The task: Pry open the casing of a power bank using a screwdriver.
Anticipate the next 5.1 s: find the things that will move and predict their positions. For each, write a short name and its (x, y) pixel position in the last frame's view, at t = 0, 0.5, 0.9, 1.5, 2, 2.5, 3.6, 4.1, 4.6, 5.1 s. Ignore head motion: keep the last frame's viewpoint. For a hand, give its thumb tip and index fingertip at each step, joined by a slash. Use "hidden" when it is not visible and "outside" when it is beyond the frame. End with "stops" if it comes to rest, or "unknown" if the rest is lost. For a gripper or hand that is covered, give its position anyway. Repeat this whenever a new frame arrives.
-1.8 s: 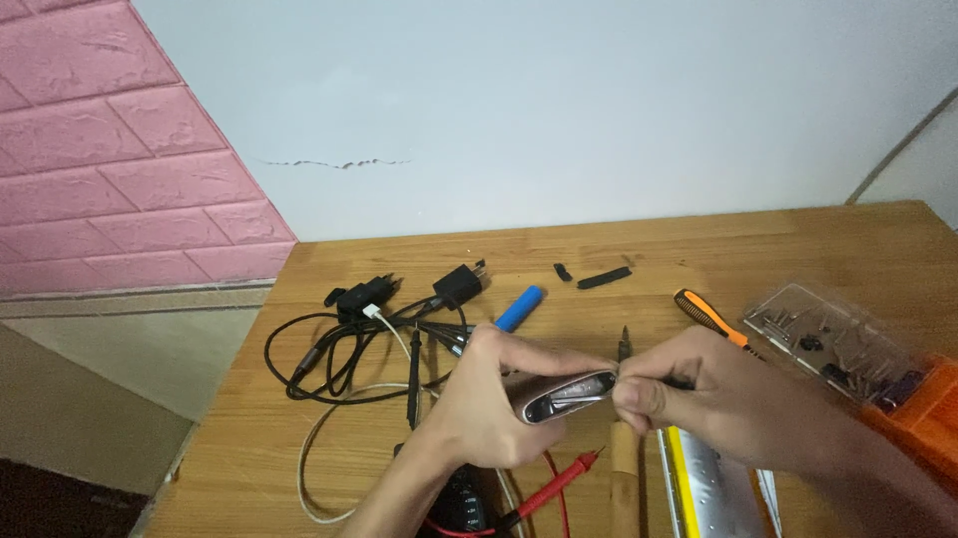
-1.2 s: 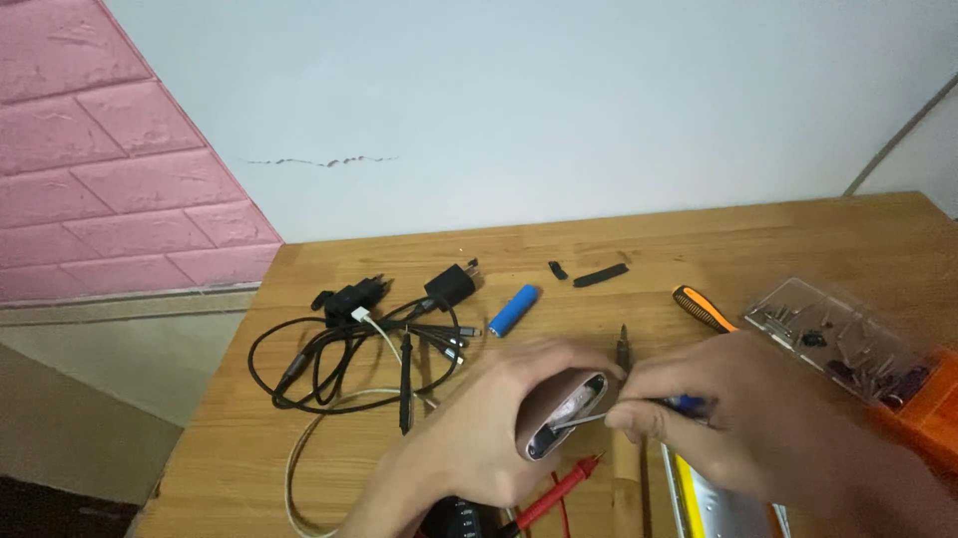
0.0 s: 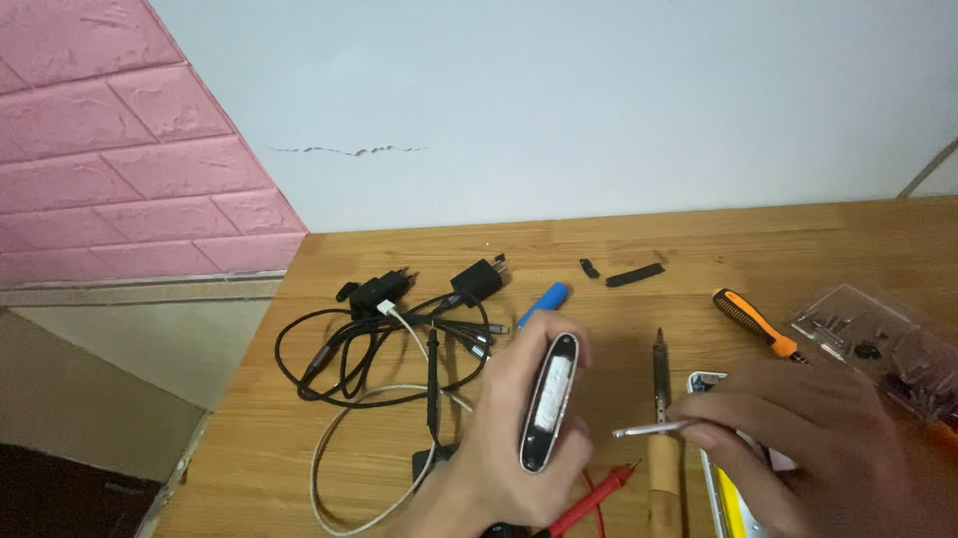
rose-gold power bank: (551, 403) (583, 431) (592, 436) (599, 437) (601, 436) (602, 451) (613, 456) (618, 458) (616, 438) (622, 450)
blue-handled screwdriver: (681, 426) (673, 427) (670, 430) (671, 430) (670, 432) (671, 444) (680, 456) (686, 461) (681, 449) (683, 458)
left hand: (565, 426)/(587, 371) (595, 470)/(646, 384) (609, 471)/(658, 388) (608, 475)/(663, 395) (611, 475)/(674, 395) (608, 484)/(672, 423) (612, 489)/(662, 436) (597, 498)/(663, 437) (610, 471)/(667, 399) (610, 488)/(653, 423)
right hand: (688, 445)/(691, 427) (690, 450)/(683, 425) (688, 447)/(681, 420) (692, 445)/(690, 428) (689, 450)/(691, 425) (699, 469)/(701, 447) (660, 488)/(686, 472) (676, 522)/(716, 518) (684, 479)/(734, 499) (700, 471)/(737, 486)

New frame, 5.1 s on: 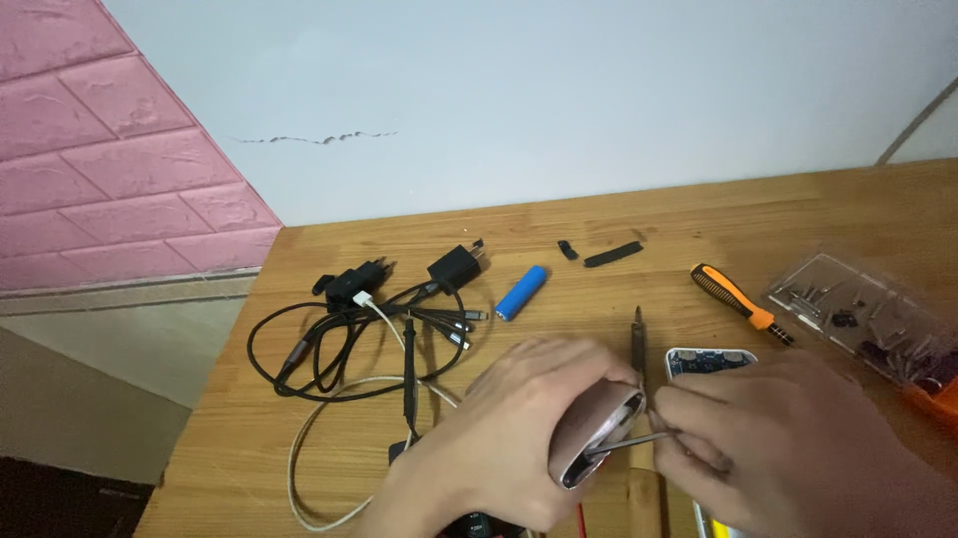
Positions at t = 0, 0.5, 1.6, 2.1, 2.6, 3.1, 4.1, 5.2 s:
rose-gold power bank: (596, 430) (582, 422) (598, 458) (599, 456) (594, 444) (580, 425) (575, 415) (565, 409)
blue-handled screwdriver: (662, 436) (667, 432) (660, 461) (662, 458) (660, 447) (645, 429) (640, 414) (638, 420)
left hand: (584, 470)/(626, 402) (581, 457)/(607, 395) (580, 516)/(617, 433) (578, 510)/(619, 436) (579, 482)/(620, 433) (569, 466)/(606, 423) (562, 462)/(599, 416) (554, 454)/(595, 412)
right hand: (679, 449)/(714, 462) (681, 443)/(715, 458) (675, 469)/(717, 473) (673, 478)/(709, 496) (671, 464)/(709, 492) (658, 451)/(714, 470) (644, 455)/(704, 463) (633, 464)/(683, 493)

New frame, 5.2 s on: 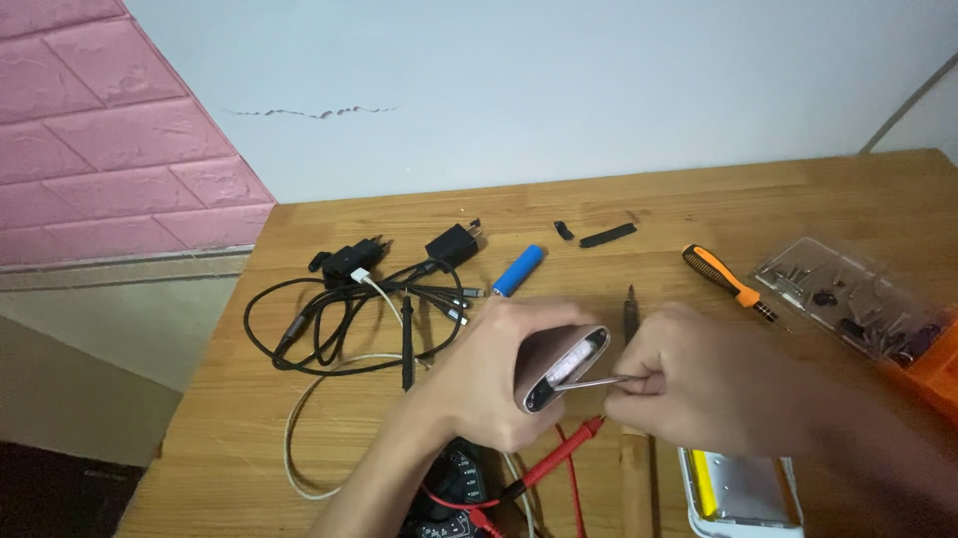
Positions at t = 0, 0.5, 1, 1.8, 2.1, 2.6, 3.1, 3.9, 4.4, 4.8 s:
rose-gold power bank: (561, 366) (561, 367) (562, 370) (551, 318) (503, 310) (505, 305) (499, 316) stops
blue-handled screwdriver: (629, 380) (622, 384) (624, 387) (582, 415) (569, 424) hidden hidden hidden hidden (848, 391)
open white power bank with exposed battery: (737, 475) (737, 475) (737, 475) (726, 482) (758, 453) (804, 411) (835, 383) (841, 375) (824, 383) (822, 404)
white power bank cover: (733, 531) (733, 531) hidden hidden hidden hidden (768, 355) (774, 350) (756, 386) (755, 430)
left hand: (550, 408)/(589, 369) (555, 404)/(588, 367) (555, 400)/(589, 365) (560, 371)/(598, 324) (524, 356)/(556, 301) (521, 334)/(540, 280) (523, 345)/(548, 281) stops
right hand: (623, 421)/(670, 444) (621, 420)/(667, 441) (624, 423)/(667, 440) (577, 449)/(581, 448) (577, 461)/(612, 476) unknown

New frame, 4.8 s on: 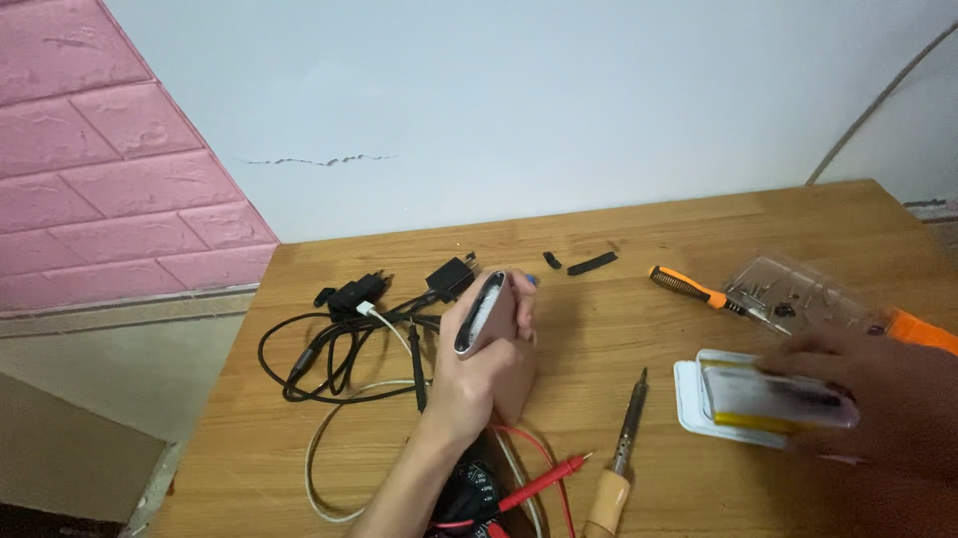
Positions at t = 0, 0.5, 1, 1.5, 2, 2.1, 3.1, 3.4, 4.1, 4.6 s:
rose-gold power bank: (493, 326) (490, 325) (490, 323) (491, 328) (489, 323) (485, 325) (486, 316) (487, 321) (490, 321) (521, 356)
blue-handled screwdriver: (801, 389) (780, 389) (734, 364) (687, 338) (639, 312) (649, 319) (625, 255) (572, 270) (657, 292) (606, 370)
open white power bank with exposed battery: (775, 399) (768, 400) (727, 380) (627, 310) (681, 241) stops
white power bank cover: (696, 400) (713, 415) (713, 415) (713, 415) (713, 415) (713, 415) (680, 300) (626, 298) (656, 249) (656, 249)
left hand: (515, 354)/(538, 295) (514, 354)/(534, 301) (510, 351)/(532, 296) (510, 360)/(537, 298) (504, 359)/(535, 294) (509, 359)/(536, 296) (506, 350)/(536, 288) (502, 351)/(532, 292) (515, 353)/(536, 293) (549, 382)/(549, 308)
right hand: (793, 449)/(771, 368) (798, 449)/(766, 365) (785, 419)/(725, 353) (678, 314)/(612, 287) (689, 294)/(596, 297) (693, 322)/(624, 289) (677, 250)/(644, 251) (618, 266)/(581, 270) (656, 347)/(628, 289) (581, 407)/(567, 366)

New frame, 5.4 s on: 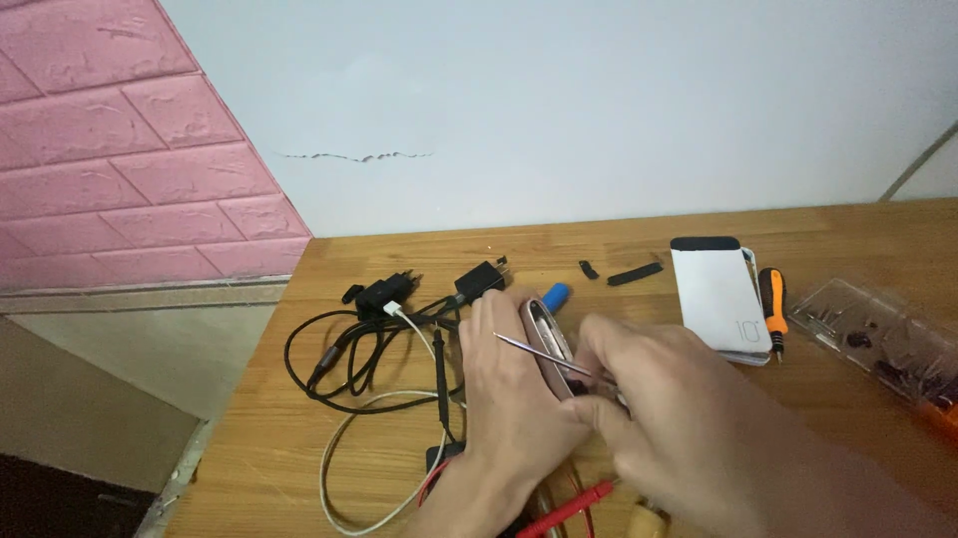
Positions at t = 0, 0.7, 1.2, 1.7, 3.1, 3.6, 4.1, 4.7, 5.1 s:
rose-gold power bank: (551, 351) (550, 338) (555, 358) (576, 361) (544, 333) (552, 335) stops
blue-handled screwdriver: (584, 372) (641, 300) (609, 323) (612, 321) (640, 343) (655, 342) (649, 337) (642, 335) (623, 339)
left hand: (604, 364)/(546, 302) (599, 354)/(556, 315) (581, 377)/(597, 310) (581, 383)/(584, 295) (610, 339)/(531, 268) (621, 351)/(538, 266) (631, 354)/(543, 269) (630, 356)/(548, 278) (605, 369)/(537, 279)
right hand: (577, 423)/(579, 405) (604, 334)/(582, 318) (568, 358)/(595, 368) (579, 333)/(593, 357) (666, 367)/(709, 418) (673, 359)/(713, 415) (668, 362)/(664, 400) (642, 364)/(639, 390) (633, 367)/(635, 400)

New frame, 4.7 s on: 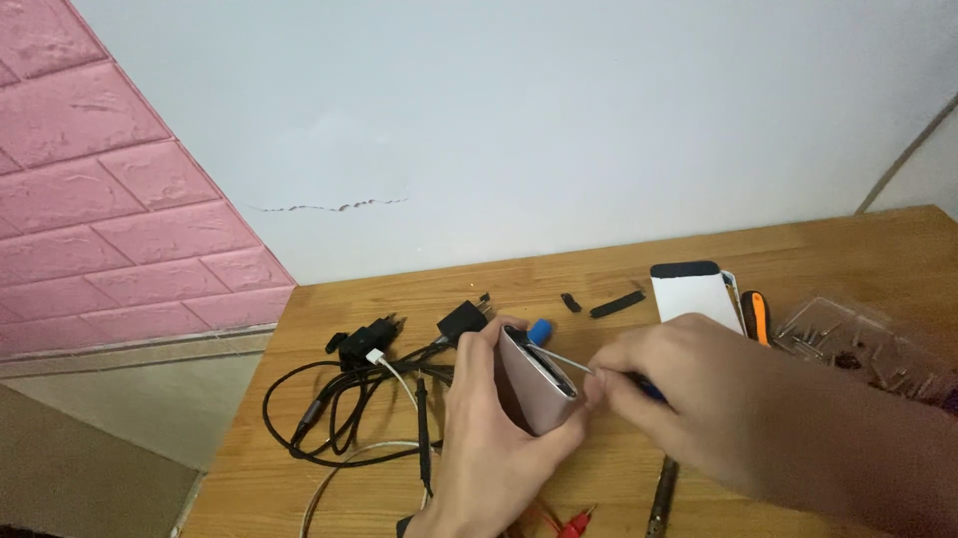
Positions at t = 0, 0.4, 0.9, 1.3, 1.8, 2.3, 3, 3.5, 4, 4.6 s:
rose-gold power bank: (533, 381) (530, 379) (520, 381) (516, 382) (542, 403) (557, 403) (550, 399) (549, 397) (548, 396) (545, 389)
blue-handled screwdriver: (611, 377) (594, 380) (556, 380) (546, 374) (606, 328) (594, 332) (619, 324) (652, 388) (661, 396) (626, 399)
left hand: (601, 397)/(519, 320) (580, 411)/(509, 321) (572, 402)/(513, 333) (562, 391)/(518, 348) (582, 432)/(543, 352) (583, 448)/(570, 346) (584, 437)/(554, 323) (608, 426)/(548, 331) (608, 424)/(545, 327) (628, 431)/(536, 321)
right hand: (611, 407)/(612, 434) (605, 409)/(609, 444) (581, 431)/(573, 437) (570, 420)/(540, 390) (582, 370)/(565, 357) (575, 363)/(557, 360) (608, 358)/(597, 369) (651, 418)/(699, 465) (684, 427)/(698, 462) (642, 435)/(642, 475)

